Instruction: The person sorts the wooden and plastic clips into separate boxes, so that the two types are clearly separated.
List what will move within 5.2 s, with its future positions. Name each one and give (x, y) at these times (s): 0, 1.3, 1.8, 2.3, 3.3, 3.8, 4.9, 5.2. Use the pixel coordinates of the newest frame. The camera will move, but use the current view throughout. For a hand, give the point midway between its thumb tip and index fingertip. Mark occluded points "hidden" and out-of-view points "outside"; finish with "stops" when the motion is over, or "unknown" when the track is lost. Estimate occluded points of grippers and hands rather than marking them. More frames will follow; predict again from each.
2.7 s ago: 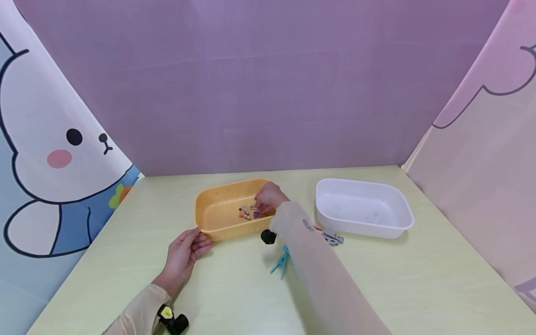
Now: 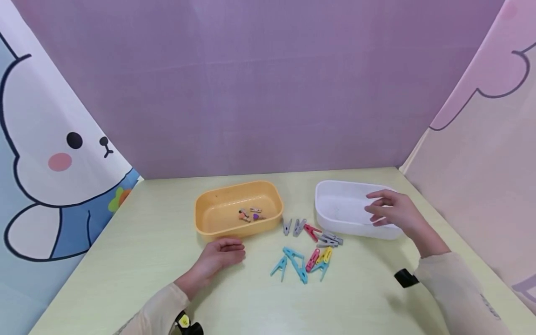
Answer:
light blue plastic clip: (281, 267) (281, 267) (281, 267) (282, 265) (286, 259) (301, 240) (329, 204) (333, 199)
left hand: (240, 249) (271, 258) (280, 263) (282, 267) (287, 260) (301, 241) (330, 203) (335, 197)
right hand: (366, 203) (405, 224) stops

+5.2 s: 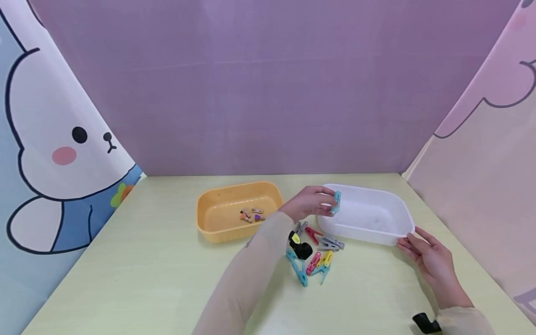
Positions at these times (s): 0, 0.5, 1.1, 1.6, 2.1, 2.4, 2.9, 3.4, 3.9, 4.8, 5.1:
light blue plastic clip: (336, 202) (338, 196) (344, 203) (346, 210) (353, 223) stops
left hand: (337, 201) (339, 195) (344, 201) (345, 209) (345, 208) (346, 205) (334, 202) (316, 208) (303, 223) (286, 235) (289, 234)

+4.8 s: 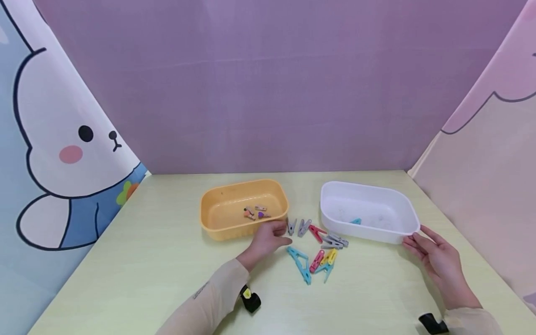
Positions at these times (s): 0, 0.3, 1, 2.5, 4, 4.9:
gray plastic clip: (291, 227) (291, 227) (305, 226) (314, 232) (315, 223) (330, 204)
gray plastic clip: (304, 227) (304, 227) (312, 226) (320, 238) stops
left hand: (289, 233) (292, 232) (304, 230) (310, 236) (314, 220) (328, 203)

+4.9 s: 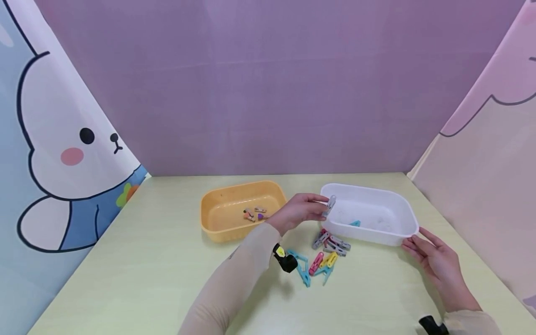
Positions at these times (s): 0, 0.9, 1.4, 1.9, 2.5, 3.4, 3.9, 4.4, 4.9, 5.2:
gray plastic clip: (329, 206) (342, 195) (344, 194) (344, 197) (348, 216) stops
left hand: (328, 205) (342, 196) (345, 195) (343, 199) (345, 205) (344, 199) (337, 206) (329, 220) (317, 233) (309, 240)

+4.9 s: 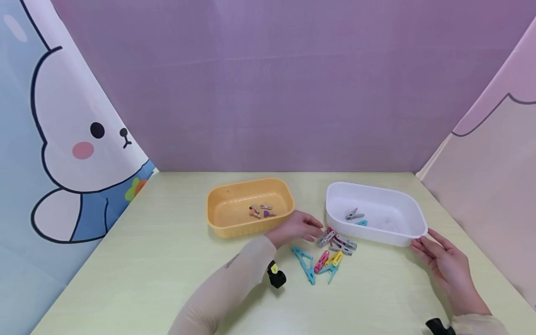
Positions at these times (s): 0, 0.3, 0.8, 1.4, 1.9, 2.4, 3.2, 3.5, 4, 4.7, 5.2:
light blue plastic clip: (301, 255) (301, 255) (297, 257) (300, 257) (301, 255) (308, 243) (316, 224) (321, 216) (327, 206) (337, 194) (341, 188)
left hand: (322, 232) (314, 239) (301, 253) (296, 258) (296, 257) (304, 245) (315, 225) (319, 218) (325, 207) (335, 195) (340, 186)

